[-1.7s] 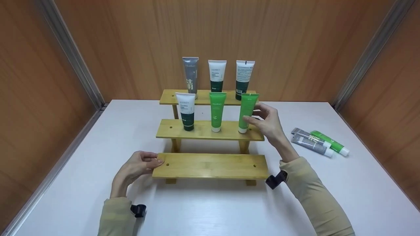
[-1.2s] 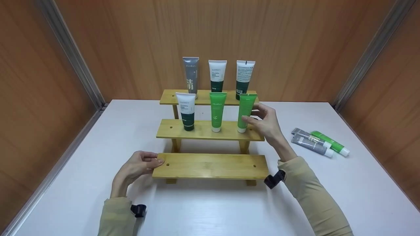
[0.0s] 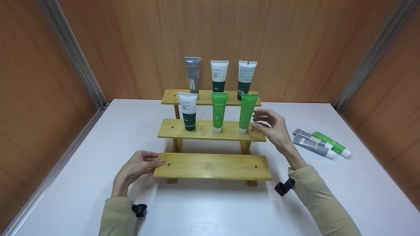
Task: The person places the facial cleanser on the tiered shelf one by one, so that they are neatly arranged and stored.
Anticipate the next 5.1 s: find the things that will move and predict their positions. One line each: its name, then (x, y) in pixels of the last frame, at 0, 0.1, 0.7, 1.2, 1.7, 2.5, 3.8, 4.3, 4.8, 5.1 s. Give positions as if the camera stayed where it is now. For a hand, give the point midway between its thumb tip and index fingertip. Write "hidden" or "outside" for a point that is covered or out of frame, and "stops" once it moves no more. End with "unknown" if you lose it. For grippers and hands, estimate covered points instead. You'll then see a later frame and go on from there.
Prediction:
gray cleanser tube with fine print: (314, 147) (314, 147) (311, 145) (313, 147) (312, 147) (311, 161) (310, 161) (311, 158) (308, 154) (304, 151)
right hand: (250, 118) (257, 122) (304, 144) (309, 148) (309, 150) (307, 156) (304, 158) (305, 152) (302, 147) (300, 143)

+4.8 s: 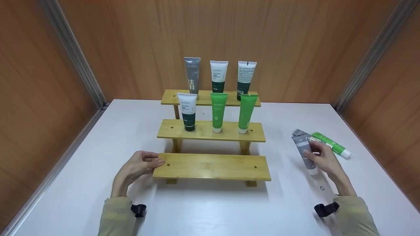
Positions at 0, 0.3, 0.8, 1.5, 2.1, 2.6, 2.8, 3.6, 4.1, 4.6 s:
gray cleanser tube with fine print: (307, 155) (303, 151) (295, 148) (278, 147) (251, 148) (233, 146) (229, 145) (202, 148) (187, 148) (183, 149)
right hand: (301, 147) (299, 144) (291, 141) (274, 141) (248, 141) (231, 139) (226, 139) (199, 142) (184, 142) (180, 143)

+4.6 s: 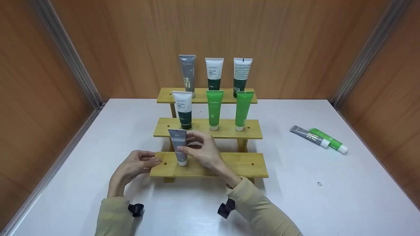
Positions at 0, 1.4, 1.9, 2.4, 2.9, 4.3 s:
right hand: (176, 142) (222, 139) (290, 130) (305, 136) (305, 138) (309, 138)

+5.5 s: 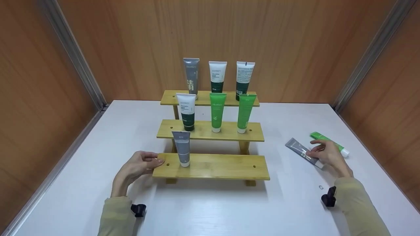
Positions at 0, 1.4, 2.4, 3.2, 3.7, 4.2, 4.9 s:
gray cleanser tube with gold lettering: (305, 153) (304, 150) (295, 139) (276, 137) (259, 139) (242, 141) (227, 146)
right hand: (306, 149) (303, 149) (292, 138) (272, 136) (255, 137) (239, 140) (224, 144)

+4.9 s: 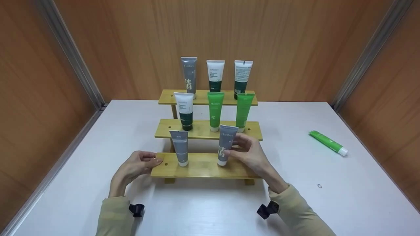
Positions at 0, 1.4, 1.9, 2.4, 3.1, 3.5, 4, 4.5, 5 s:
gray cleanser tube with gold lettering: (225, 145) (215, 148) stops
right hand: (222, 144) (212, 148) (212, 148) (212, 149) (233, 144) (267, 138) (308, 136) (320, 142) (322, 144)

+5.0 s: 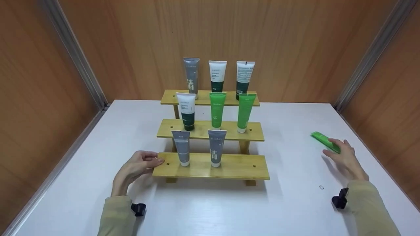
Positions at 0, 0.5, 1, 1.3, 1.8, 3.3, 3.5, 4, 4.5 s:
green cleanser tube: (329, 145) (328, 144) (327, 146) (323, 148) (318, 156) (317, 157) (316, 157) (315, 156) (312, 152)
right hand: (324, 145) (324, 146) (325, 149) (322, 150) (316, 152) (313, 154) (314, 154) (311, 153) (307, 148)

